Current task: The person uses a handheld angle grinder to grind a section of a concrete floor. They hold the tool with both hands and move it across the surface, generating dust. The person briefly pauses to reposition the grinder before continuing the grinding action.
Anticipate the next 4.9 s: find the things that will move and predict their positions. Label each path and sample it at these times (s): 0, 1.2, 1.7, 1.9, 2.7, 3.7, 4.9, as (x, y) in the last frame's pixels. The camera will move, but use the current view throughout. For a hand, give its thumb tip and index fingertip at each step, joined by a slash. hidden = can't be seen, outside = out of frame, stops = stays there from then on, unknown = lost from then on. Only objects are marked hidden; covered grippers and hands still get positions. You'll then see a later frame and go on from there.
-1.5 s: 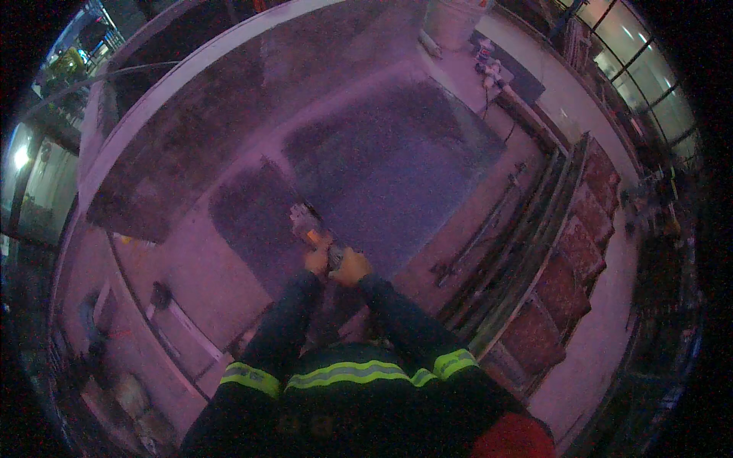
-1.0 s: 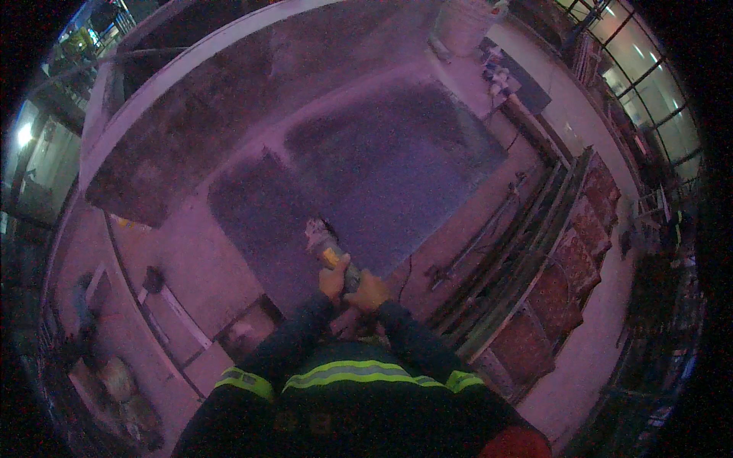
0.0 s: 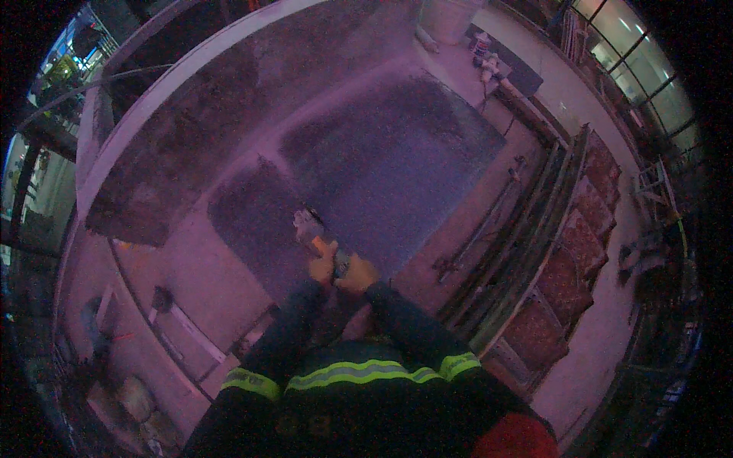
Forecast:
angle grinder with orange label: (316, 240) (311, 237) (336, 266) (332, 266) (319, 247) (334, 262) (343, 276)
left hand: (335, 245)/(329, 261) (328, 240)/(332, 247) (352, 271)/(342, 286) (351, 267)/(350, 280) (337, 250)/(340, 259) (356, 265)/(352, 278) (363, 281)/(360, 287)
right hand: (338, 282)/(352, 264) (332, 278)/(347, 262) (362, 309)/(373, 289) (361, 308)/(373, 288) (347, 288)/(358, 269) (362, 304)/(373, 285) (367, 319)/(380, 299)

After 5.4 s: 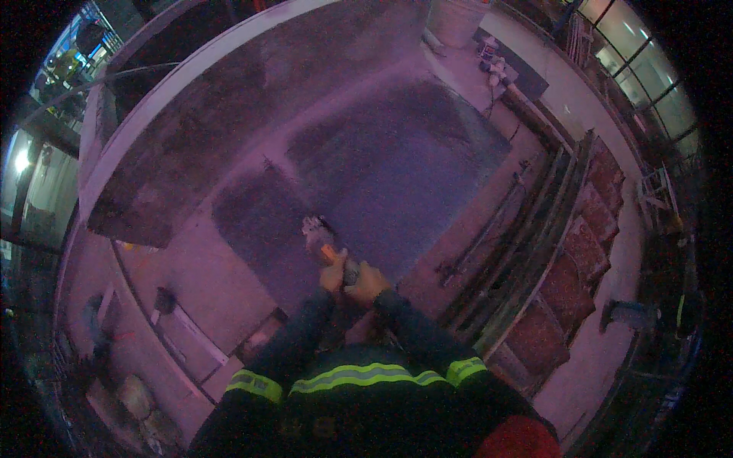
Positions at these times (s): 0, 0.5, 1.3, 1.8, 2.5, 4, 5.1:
angle grinder with orange label: (325, 247) (332, 254) (329, 256) (322, 247) (343, 261) (343, 269) (346, 275)
left hand: (345, 254)/(340, 266) (352, 259)/(347, 270) (351, 259)/(346, 270) (344, 251)/(342, 262) (366, 266)/(361, 276) (363, 270)/(358, 281) (365, 280)/(363, 288)
right hand: (347, 290)/(362, 271) (357, 297)/(371, 275) (356, 297)/(367, 277) (346, 288)/(359, 267) (370, 305)/(383, 283) (372, 309)/(383, 288) (371, 317)/(385, 294)

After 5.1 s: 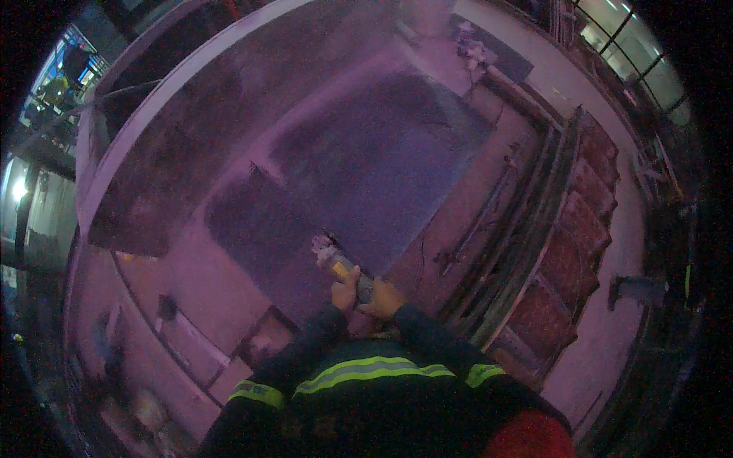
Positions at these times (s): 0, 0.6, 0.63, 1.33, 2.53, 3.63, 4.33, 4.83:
angle grinder with orange label: (338, 266) (332, 257) (331, 257) (341, 261) (328, 245) (317, 232) (318, 247) (309, 235)
left hand: (356, 270)/(355, 279) (352, 264)/(345, 276) (351, 264)/(344, 275) (360, 266)/(354, 279) (346, 249)/(346, 260) (332, 237)/(331, 252) (338, 258)/(333, 267) (327, 240)/(326, 254)
right hand: (361, 308)/(376, 285) (354, 301)/(367, 283) (353, 300)/(365, 282) (359, 309)/(374, 288) (345, 290)/(361, 272) (334, 275)/(350, 258) (332, 295)/(349, 275) (326, 279)/(344, 262)

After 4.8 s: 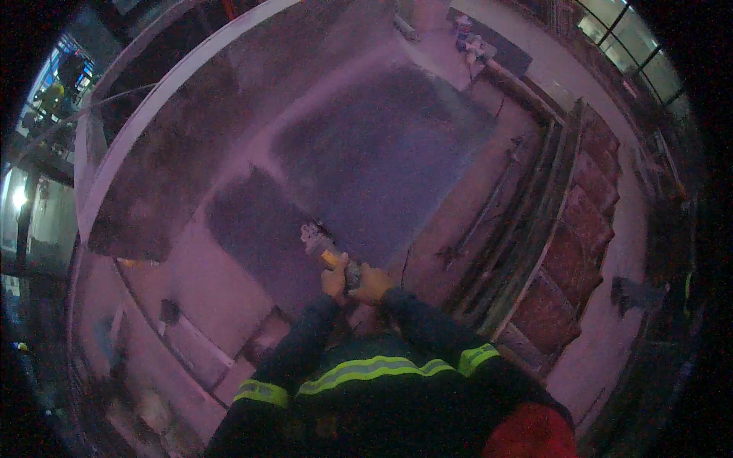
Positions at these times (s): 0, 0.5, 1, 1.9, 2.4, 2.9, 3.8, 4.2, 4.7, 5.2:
angle grinder with orange label: (326, 254) (318, 250) (330, 262) (320, 255) (343, 277) (328, 262) (337, 268) (336, 265) (339, 269) (350, 284)
left hand: (345, 256)/(346, 269) (335, 251)/(339, 261) (345, 265)/(342, 280) (337, 259)/(338, 269) (361, 283)/(361, 288) (350, 268)/(346, 275) (359, 274)/(358, 285) (357, 271)/(353, 280) (355, 271)/(358, 280) (371, 290)/(365, 297)
right hand: (353, 294)/(365, 274) (342, 290)/(353, 269) (353, 302)/(367, 282) (341, 300)/(353, 277) (364, 323)/(377, 301) (345, 310)/(357, 288) (361, 314)/(375, 295) (357, 310)/(370, 290) (356, 318)/(370, 297) (369, 327)/(382, 309)

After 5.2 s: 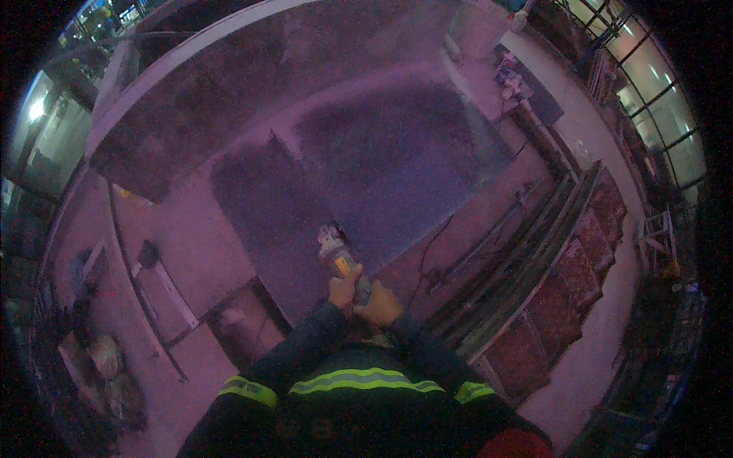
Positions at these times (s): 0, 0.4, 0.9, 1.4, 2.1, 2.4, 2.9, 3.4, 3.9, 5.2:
angle grinder with orange label: (340, 260) (325, 244) (312, 232) (328, 249) (320, 240) (333, 258) (333, 248) (328, 231) (352, 258) (357, 238)
left hand: (362, 266)/(354, 277) (344, 252)/(337, 263) (331, 237)/(329, 250) (349, 254)/(340, 267) (338, 247)/(333, 255) (349, 267)/(344, 277) (354, 254)/(346, 267) (346, 237)/(341, 248) (369, 263)/(366, 277) (380, 245)/(376, 254)
right hand: (356, 307)/(371, 291) (341, 291)/(356, 273) (328, 277)/(343, 261) (344, 297)/(361, 280) (333, 286)/(350, 269) (345, 304)/(361, 286) (348, 296)/(361, 276) (344, 276)/(358, 260) (367, 305)/(380, 286) (377, 284)/(392, 268)

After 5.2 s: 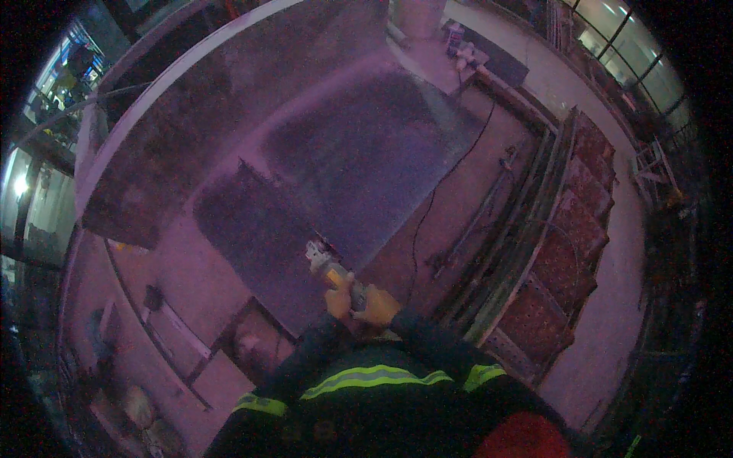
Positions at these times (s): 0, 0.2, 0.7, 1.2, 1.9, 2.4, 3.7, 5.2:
angle grinder with orange label: (330, 271) (328, 270) (314, 253) (313, 256) (314, 252) (323, 257) (325, 265) (333, 279)
left hand: (353, 277)/(352, 284) (347, 274)/(348, 280) (332, 254)/(332, 263) (333, 257)/(333, 268) (334, 255)/(330, 267) (343, 261)/(340, 268) (344, 268)/(341, 273) (352, 285)/(348, 296)
right hand: (355, 316)/(370, 295) (353, 314)/(368, 294) (339, 292)/(350, 274) (338, 298)/(350, 277) (343, 294)/(353, 275) (349, 301)/(360, 280) (348, 305)/(357, 284) (357, 319)/(365, 301)

